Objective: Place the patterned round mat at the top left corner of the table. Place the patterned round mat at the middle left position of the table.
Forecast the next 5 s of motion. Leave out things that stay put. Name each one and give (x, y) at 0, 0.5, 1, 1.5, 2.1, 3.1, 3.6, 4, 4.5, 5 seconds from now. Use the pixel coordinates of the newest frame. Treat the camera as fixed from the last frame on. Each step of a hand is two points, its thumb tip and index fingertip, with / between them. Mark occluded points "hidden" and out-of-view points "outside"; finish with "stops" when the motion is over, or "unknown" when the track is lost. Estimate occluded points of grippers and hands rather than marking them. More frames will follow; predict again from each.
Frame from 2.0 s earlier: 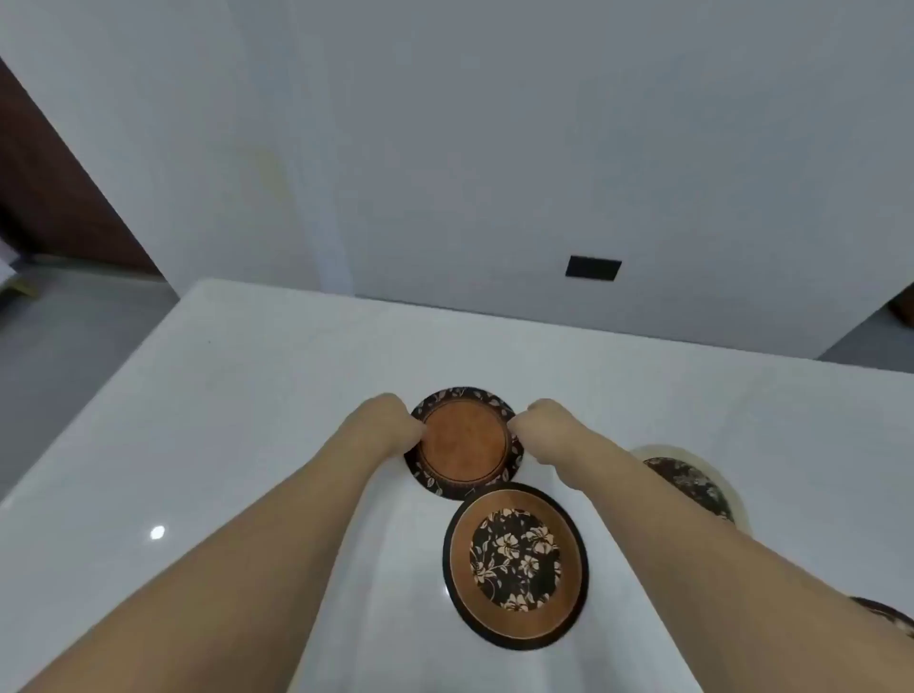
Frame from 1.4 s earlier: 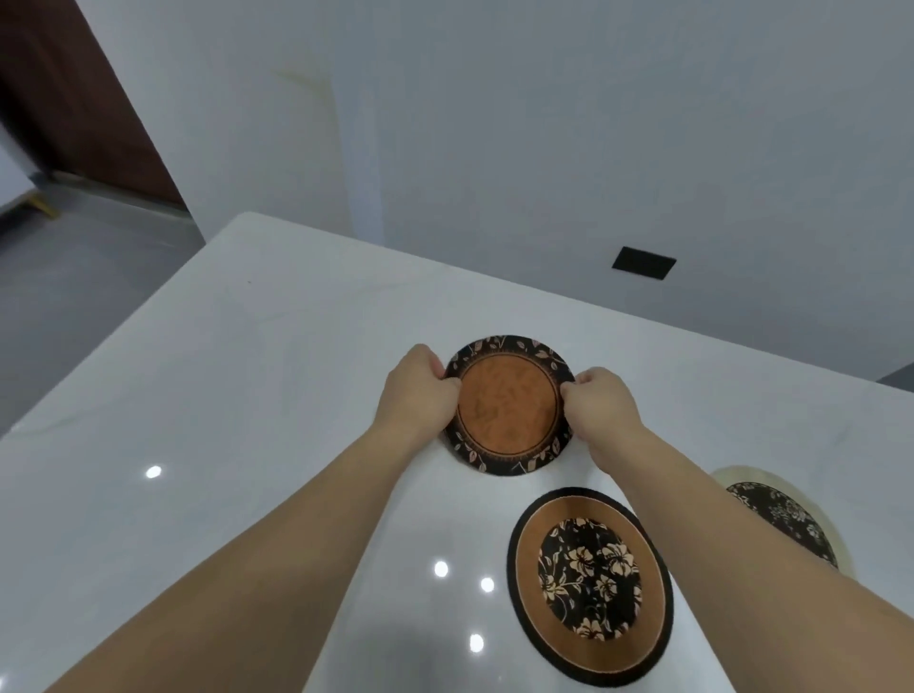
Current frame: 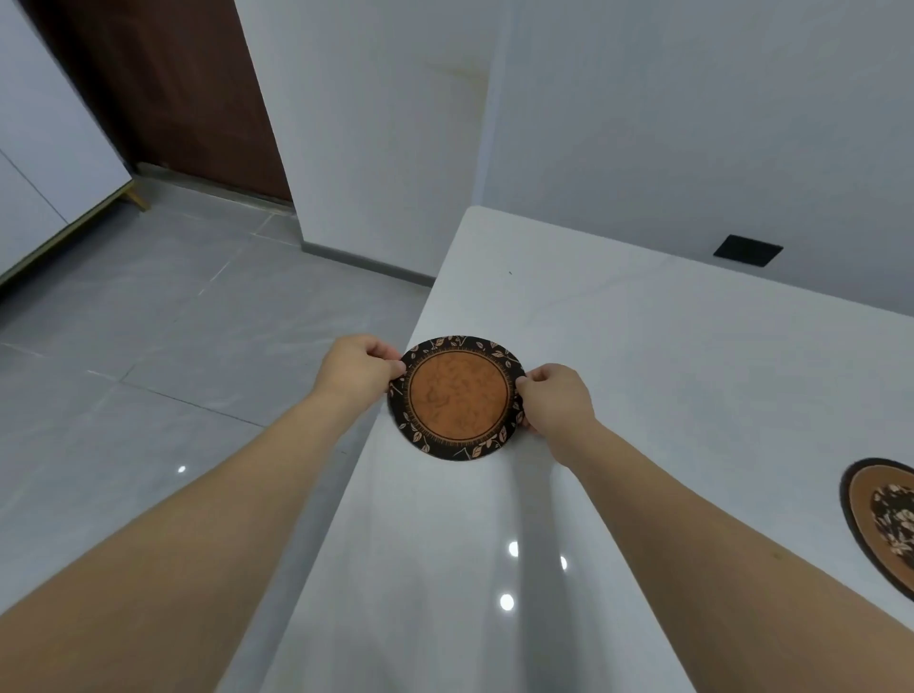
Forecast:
brown round mat with floral center: (888, 522) (888, 522) (888, 522) (888, 522) (888, 522) (888, 522) (888, 522) (888, 522) (886, 541) (885, 552)
left hand: (399, 368)/(400, 364) (397, 374)/(399, 374) (400, 365)/(403, 366) (397, 361)/(399, 365) (392, 373)/(398, 379) (418, 361)/(405, 328) (680, 416)/(656, 362) (857, 478)/(818, 429) (882, 516)/(862, 509) (864, 510)/(852, 498)
right hand: (525, 382)/(518, 389) (527, 398)/(527, 407) (526, 388)/(523, 398) (524, 390)/(529, 389) (526, 402)/(530, 402) (553, 405)/(571, 376) (820, 482)/(835, 426) outside outside outside

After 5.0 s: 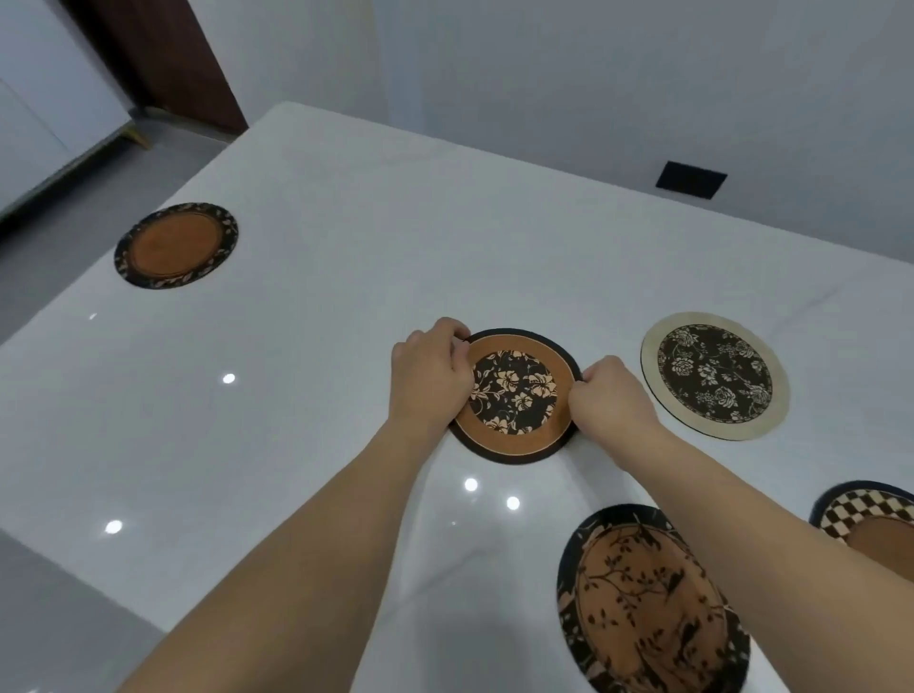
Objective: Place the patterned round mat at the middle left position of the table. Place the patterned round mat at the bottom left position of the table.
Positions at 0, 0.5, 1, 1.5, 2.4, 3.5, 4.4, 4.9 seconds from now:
brown round mat with floral center: (511, 394) (362, 444) (263, 503) (245, 526) (231, 539) (227, 547) stops
brown round mat with bird and branch pattern: (651, 607) (651, 607) (651, 607) (651, 607) (651, 607) (651, 607) (670, 635) (677, 654)
left hand: (457, 340)/(466, 336) (286, 395)/(298, 382) (191, 457)/(202, 452) (178, 480)/(179, 478) (170, 489)/(171, 488) (171, 502)/(190, 466) (561, 571)/(559, 559) (568, 573)/(565, 552)
right hand: (586, 394)/(589, 388) (421, 433)/(429, 419) (334, 498)/(329, 502) (313, 511)/(315, 526) (304, 525)/(315, 531) (348, 510)/(366, 524) (727, 600)/(736, 610) (722, 584)/(732, 610)

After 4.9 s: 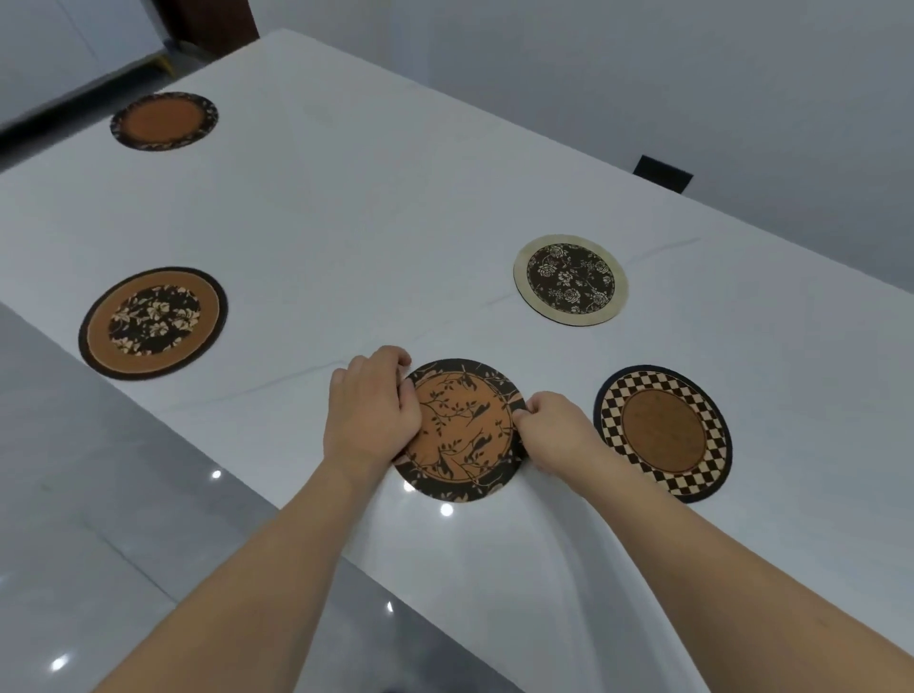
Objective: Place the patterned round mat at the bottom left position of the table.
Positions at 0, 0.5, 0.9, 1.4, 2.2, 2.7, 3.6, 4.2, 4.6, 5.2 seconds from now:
brown round mat with bird and branch pattern: (458, 429) (444, 491) (436, 513) (435, 517) (433, 516) (435, 515) (443, 486) stops
left hand: (403, 379)/(406, 368) (396, 420)/(408, 419) (388, 444)/(400, 443) (387, 449)/(398, 448) (385, 448)/(397, 449) (388, 449)/(397, 449) (520, 349)/(511, 303) unknown
right hand: (519, 409)/(521, 427) (509, 471)/(516, 492) (505, 487)/(510, 511) (503, 492)/(511, 516) (501, 493)/(507, 517) (501, 496)/(505, 510) (734, 444)/(761, 368) unknown

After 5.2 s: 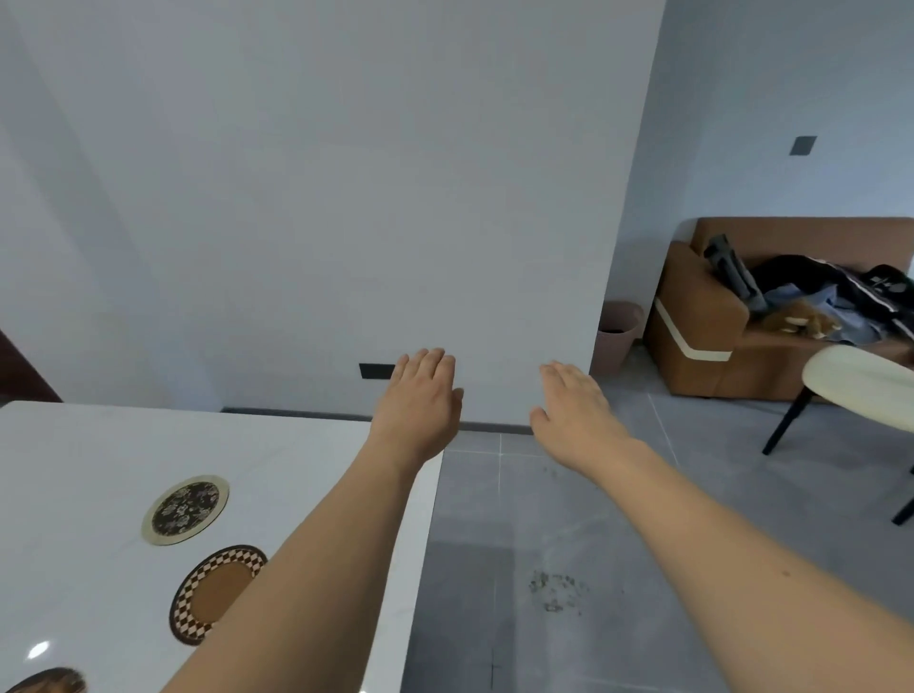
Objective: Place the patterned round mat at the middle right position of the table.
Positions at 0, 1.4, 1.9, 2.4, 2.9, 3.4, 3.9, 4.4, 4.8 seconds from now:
left hand: (455, 385)/(447, 355) (471, 238)/(462, 230) (394, 251)/(382, 247) (320, 282)/(304, 282) (241, 304)/(226, 308) (169, 341)/(150, 350) (144, 426)/(127, 445) (194, 505)/(206, 522) (187, 523)/(193, 525)
right hand: (540, 403)/(544, 361) (511, 243)/(509, 230) (430, 242)/(424, 232) (349, 264)/(336, 258) (273, 281)/(257, 277) (192, 312)/(172, 314) (140, 395)/(114, 411) (156, 475)/(145, 495) (151, 491)/(156, 491)

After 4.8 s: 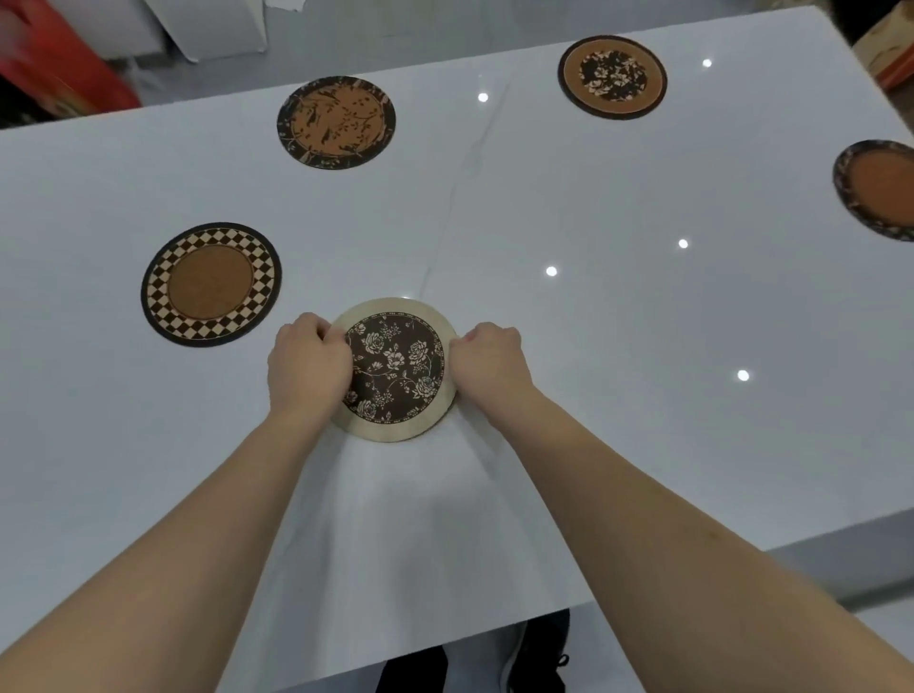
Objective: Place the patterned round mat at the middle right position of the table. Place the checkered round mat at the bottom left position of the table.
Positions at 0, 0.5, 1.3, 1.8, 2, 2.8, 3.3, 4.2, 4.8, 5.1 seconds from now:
cream-rimmed dark floral round mat: (393, 369) (640, 405) (725, 427) (731, 439) (737, 444) (744, 453) (743, 454) (737, 453) (753, 454) (753, 454)
left hand: (330, 329)/(337, 339) (588, 373)/(589, 391) (674, 392)/(659, 411) (677, 403)/(667, 421) (686, 411)/(675, 431) (702, 420)/(681, 435) (696, 421)/(676, 436) (694, 420)/(677, 435) (640, 403)/(635, 399) (453, 405)/(463, 376)
right hand: (465, 354)/(458, 359) (721, 371)/(715, 377) (815, 394)/(804, 403) (821, 402)/(809, 409) (829, 403)/(816, 409) (835, 415)/(830, 422) (840, 415)/(829, 422) (832, 416)/(830, 422) (743, 401)/(733, 362) (577, 390)/(566, 353)

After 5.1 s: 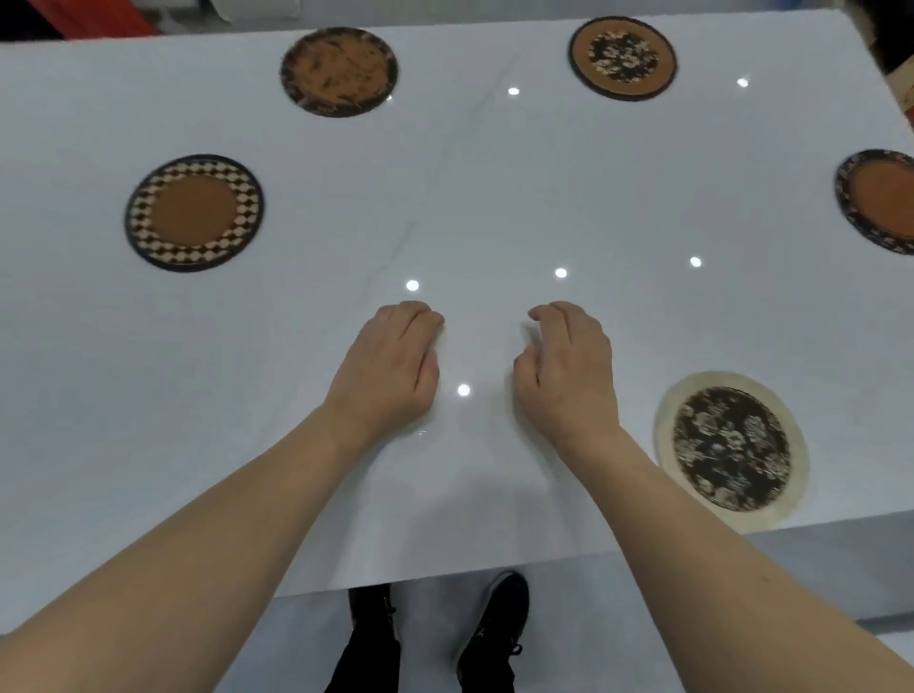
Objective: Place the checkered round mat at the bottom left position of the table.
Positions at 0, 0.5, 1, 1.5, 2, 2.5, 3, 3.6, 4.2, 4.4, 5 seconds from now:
checkered round mat: (194, 212) (194, 212) (232, 228) (237, 243) (274, 278) (360, 337) (375, 390) (382, 441) (384, 479) stops
left hand: (417, 356)/(430, 330) (187, 278)/(187, 252) (159, 211)/(139, 185) (143, 201)/(140, 183) (164, 227)/(184, 232) (258, 294)/(275, 302) (278, 352)/(288, 367) (286, 401)/(287, 411) (286, 437)/(286, 450) (288, 445)/(287, 457) (284, 445)/(284, 457)
right hand: (541, 355)/(536, 318) (308, 274)/(304, 249) (251, 218)/(266, 187) (260, 218)/(256, 192) (301, 231)/(297, 215) (399, 289)/(392, 282) (418, 343)/(409, 333) (413, 368)/(417, 383) (419, 403)/(427, 422) (418, 410)/(427, 427) (418, 417)/(429, 430)

